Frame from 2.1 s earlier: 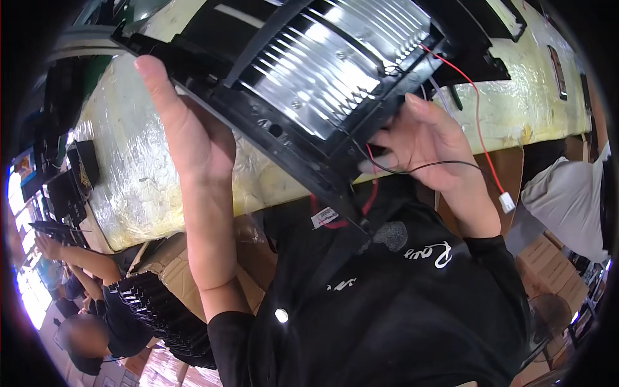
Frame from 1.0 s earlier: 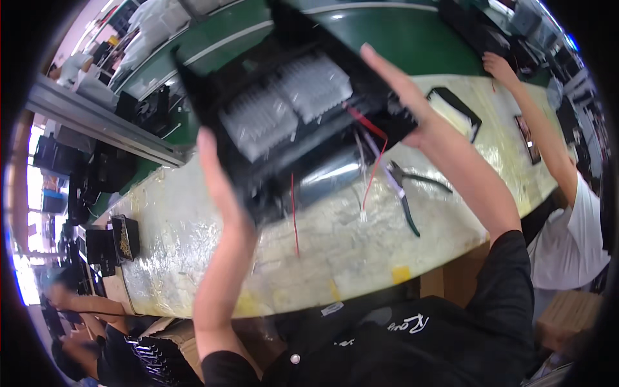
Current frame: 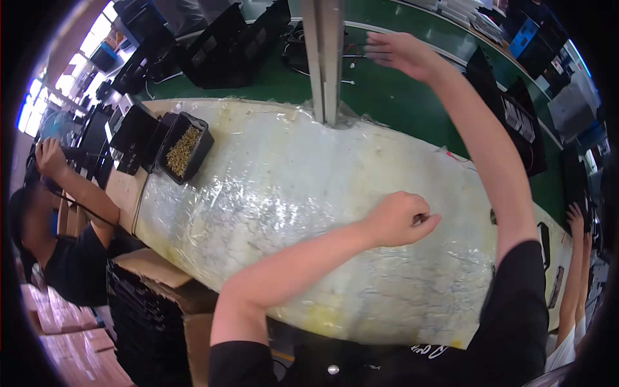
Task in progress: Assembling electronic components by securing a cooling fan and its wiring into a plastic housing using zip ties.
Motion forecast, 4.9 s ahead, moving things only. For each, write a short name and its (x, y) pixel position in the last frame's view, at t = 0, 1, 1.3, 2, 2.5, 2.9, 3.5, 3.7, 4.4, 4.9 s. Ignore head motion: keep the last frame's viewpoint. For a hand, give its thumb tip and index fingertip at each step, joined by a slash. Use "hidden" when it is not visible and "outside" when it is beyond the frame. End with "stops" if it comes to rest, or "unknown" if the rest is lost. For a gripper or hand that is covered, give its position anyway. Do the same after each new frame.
black cooling fan and heatsink module: (302, 48) (491, 88) (541, 243) (465, 319) (433, 279) (428, 278) (440, 289) (441, 286) (437, 289) (437, 289)
white zip tie: hidden hidden hidden hidden hidden hidden (513, 276) (429, 298) (421, 290) (426, 265)
left hand: (437, 222)/(417, 223) (469, 160)/(379, 39) (492, 333)/(512, 148) (406, 323)/(415, 297) (388, 287)/(383, 256) (383, 287)/(384, 257) (396, 303)/(390, 264) (403, 295)/(406, 276) (401, 297)/(404, 295) (386, 288)/(394, 270)
right hand: (368, 35)/(366, 43) (515, 109)/(500, 94) (538, 286)/(536, 233) (449, 338)/(451, 308) (530, 292)/(538, 269) (534, 241)/(536, 240) (516, 269)/(515, 263) (446, 295)/(449, 288) (427, 299)/(420, 287) (437, 259)/(435, 239)

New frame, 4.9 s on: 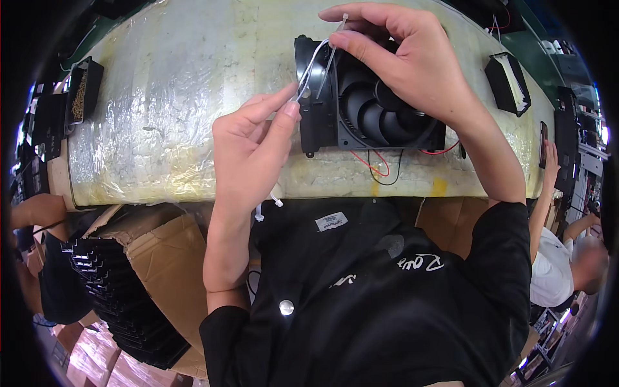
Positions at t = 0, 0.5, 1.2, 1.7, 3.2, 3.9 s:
white zip tie: (332, 56) (322, 82) (309, 100) (312, 91) (315, 96) (312, 101)
left hand: (293, 108)/(299, 85) (305, 114)/(318, 103) (302, 129)/(307, 103) (303, 106)/(309, 95) (320, 108)/(308, 88) (313, 112)/(289, 106)
right hand: (340, 39)/(331, 23) (341, 76)/(323, 56) (324, 90)/(313, 80) (335, 92)/(312, 70) (334, 93)/(328, 87) (328, 93)/(323, 85)

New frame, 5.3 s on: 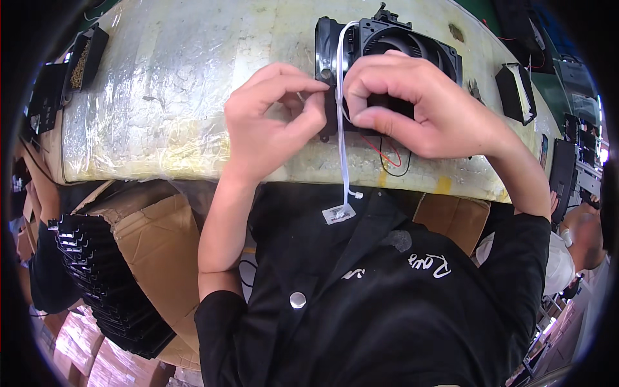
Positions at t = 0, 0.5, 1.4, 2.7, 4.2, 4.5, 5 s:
green-handled cutters: (476, 94) (476, 94) (476, 94) (384, 55) (485, 118) stops
white zip tie: (337, 95) (341, 102) (322, 81) (331, 73) (342, 74) stops
left hand: (322, 102)/(328, 86) (330, 112)/(343, 100) (315, 87)/(323, 75) (313, 75)/(310, 70) (240, 171)/(229, 173) (255, 219)/(247, 198) unknown
right hand: (370, 121)/(370, 113) (364, 121)/(364, 116) (467, 114)/(496, 96) (416, 81)/(399, 48) (498, 96)/(514, 82) (397, 149)/(400, 87) (388, 123)/(380, 73)

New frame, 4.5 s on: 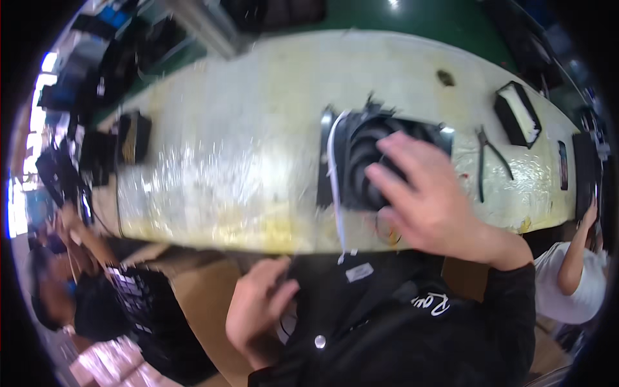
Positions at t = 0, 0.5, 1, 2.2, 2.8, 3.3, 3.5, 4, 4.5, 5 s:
black cooling fan and heatsink module: (385, 160) (386, 165) (394, 153) (479, 212) (438, 203) (411, 179) (410, 173) (406, 174) (391, 162) (380, 144)
black plastic housing: (276, 12) outside (296, 7) (339, 136) (334, 122) (337, 127) (337, 127) (337, 131) (351, 147) (356, 137)
left hand: (290, 285)/(282, 268) outside outside (282, 126)/(293, 117) (317, 188)/(281, 148) (302, 195)/(287, 158) (310, 200)/(289, 157) (311, 187)/(280, 159) (260, 154)/(291, 136) (307, 201)/(306, 170)
right hand: (395, 219)/(382, 170) (385, 198)/(367, 158) (386, 189)/(367, 157) (536, 244)/(511, 193) (503, 223)/(458, 179) (463, 196)/(431, 153) (463, 192)/(428, 153) (448, 201)/(426, 158) (477, 240)/(428, 183) (519, 186)/(514, 167)

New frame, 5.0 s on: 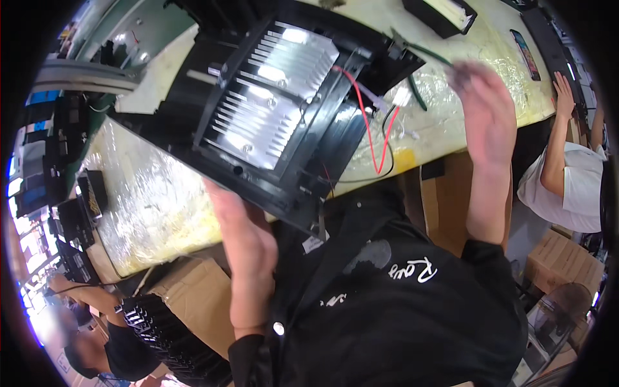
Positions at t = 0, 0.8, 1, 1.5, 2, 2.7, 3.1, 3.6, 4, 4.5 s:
black cooling fan and heatsink module: (273, 97) outside outside outside stops
black plastic housing: (247, 102) outside outside outside stops
black cooling fan and heatsink module: hidden (103, 73) (103, 73) (103, 73) (103, 73) outside outside (376, 84) (287, 100) (269, 109)
left hand: (204, 184)/(212, 153) outside outside (248, 28)/(245, 38) (227, 84)/(227, 71) (169, 45)/(95, 65) (224, 76)/outside (273, 148)/(262, 121) (239, 146)/(220, 123) (217, 154)/(204, 122)

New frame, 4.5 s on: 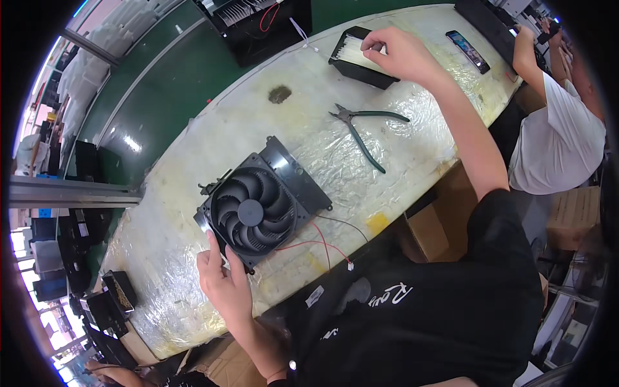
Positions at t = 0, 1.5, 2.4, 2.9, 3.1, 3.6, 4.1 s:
white zip tie: hidden (234, 252) (224, 245) (207, 226) (213, 227) (224, 258) (233, 254)
left hand: (228, 252)/(211, 229) (244, 250)/(228, 235) (231, 257)/(236, 251) (224, 258)/(219, 241) (226, 257)/(221, 241) (230, 264)/(229, 242) (246, 262)/(233, 244)
right hand: (367, 52)/(368, 46) (245, 234)/(242, 229) (222, 241)/(208, 238) (189, 210)/(185, 202) (193, 211)/(191, 203) (217, 246)/(215, 241) (220, 246)/(222, 236)

